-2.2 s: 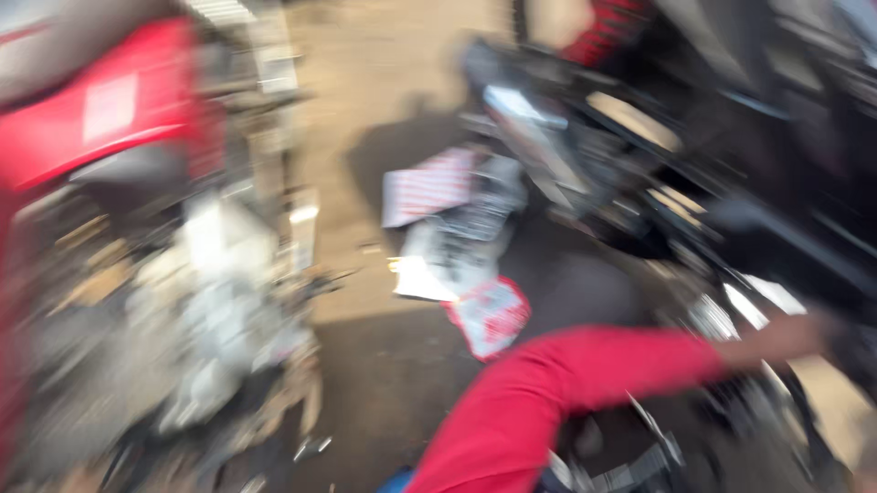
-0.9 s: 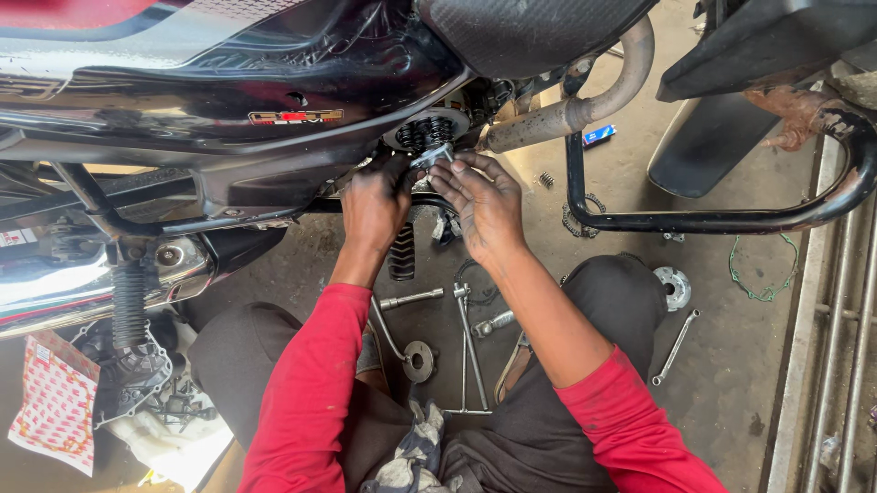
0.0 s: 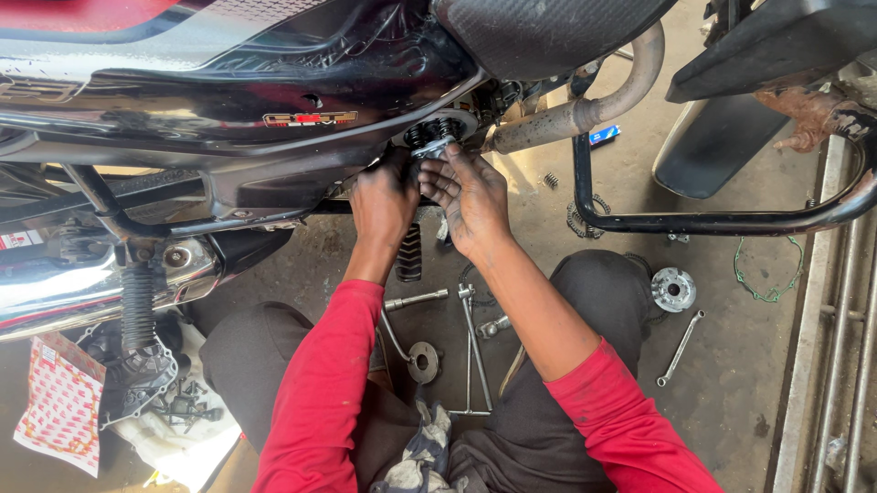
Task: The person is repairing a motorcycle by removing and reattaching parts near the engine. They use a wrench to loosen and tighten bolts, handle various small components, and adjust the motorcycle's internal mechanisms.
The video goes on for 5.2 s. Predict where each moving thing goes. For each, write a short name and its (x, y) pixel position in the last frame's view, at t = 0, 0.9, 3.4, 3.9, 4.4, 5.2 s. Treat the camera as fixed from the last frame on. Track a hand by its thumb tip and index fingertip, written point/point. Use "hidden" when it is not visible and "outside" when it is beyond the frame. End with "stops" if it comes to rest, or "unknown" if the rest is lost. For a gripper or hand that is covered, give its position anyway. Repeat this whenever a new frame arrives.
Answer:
right hand: (451, 149)/(447, 156) (450, 144)/(428, 172) unknown

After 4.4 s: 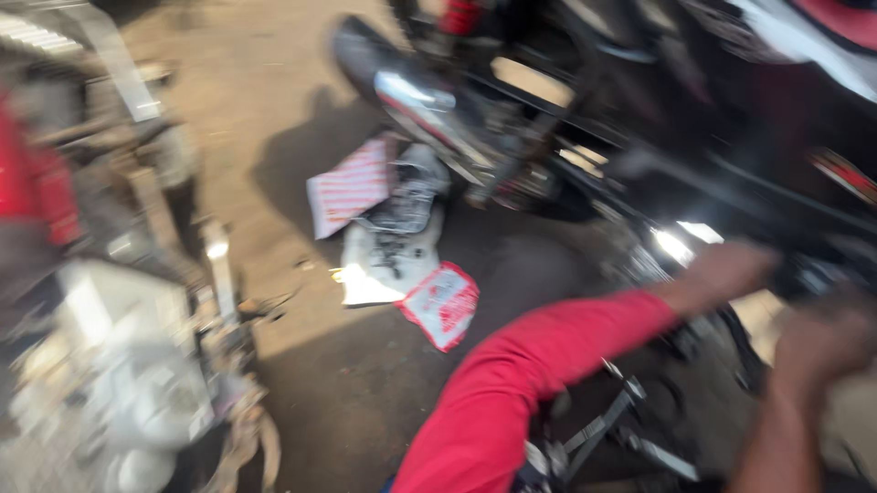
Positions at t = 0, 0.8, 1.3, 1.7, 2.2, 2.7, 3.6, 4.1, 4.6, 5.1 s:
left hand: (785, 275)/(790, 264) (775, 282)/(773, 269) (767, 290)/(750, 276) (767, 311)/(787, 270) (783, 253)/(771, 262) (803, 258)/(784, 262) (747, 251)/(751, 254) (690, 305)/(671, 287) (681, 295)/(668, 277) (683, 298)/(667, 283)
right hand: (821, 287)/(841, 286) (824, 292)/(838, 310) (802, 294)/(804, 313) (747, 332)/(760, 303) (811, 316)/(818, 303) (778, 288)/(792, 291) (794, 270)/(789, 278) (794, 280)/(767, 273) stops

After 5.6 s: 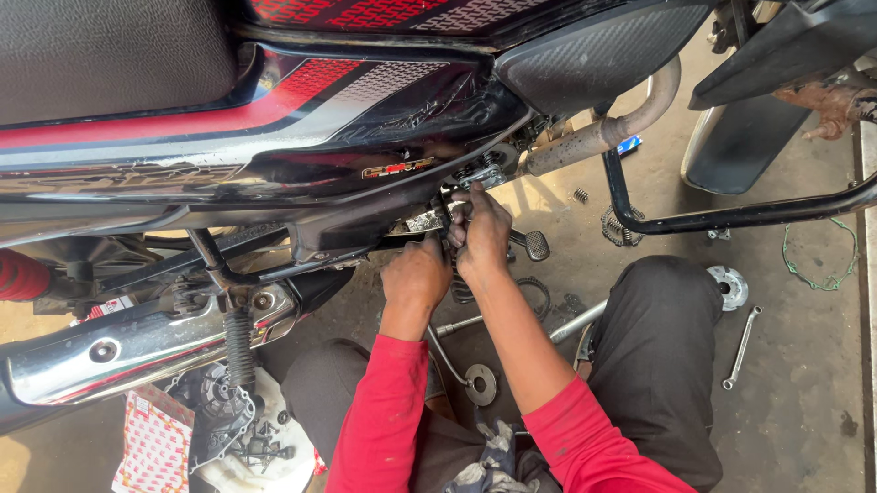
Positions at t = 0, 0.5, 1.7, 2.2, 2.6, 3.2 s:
left hand: (444, 253)/(430, 250) (449, 253)/(432, 248) (446, 259)/(434, 253) (444, 255)/(429, 252) (447, 249)/(427, 247) (451, 237)/(442, 202)
right hand: (474, 186)/(459, 193) (472, 187)/(463, 195) (476, 184)/(465, 192) (475, 190)/(464, 194) (478, 187)/(461, 197) (474, 235)/(467, 226)

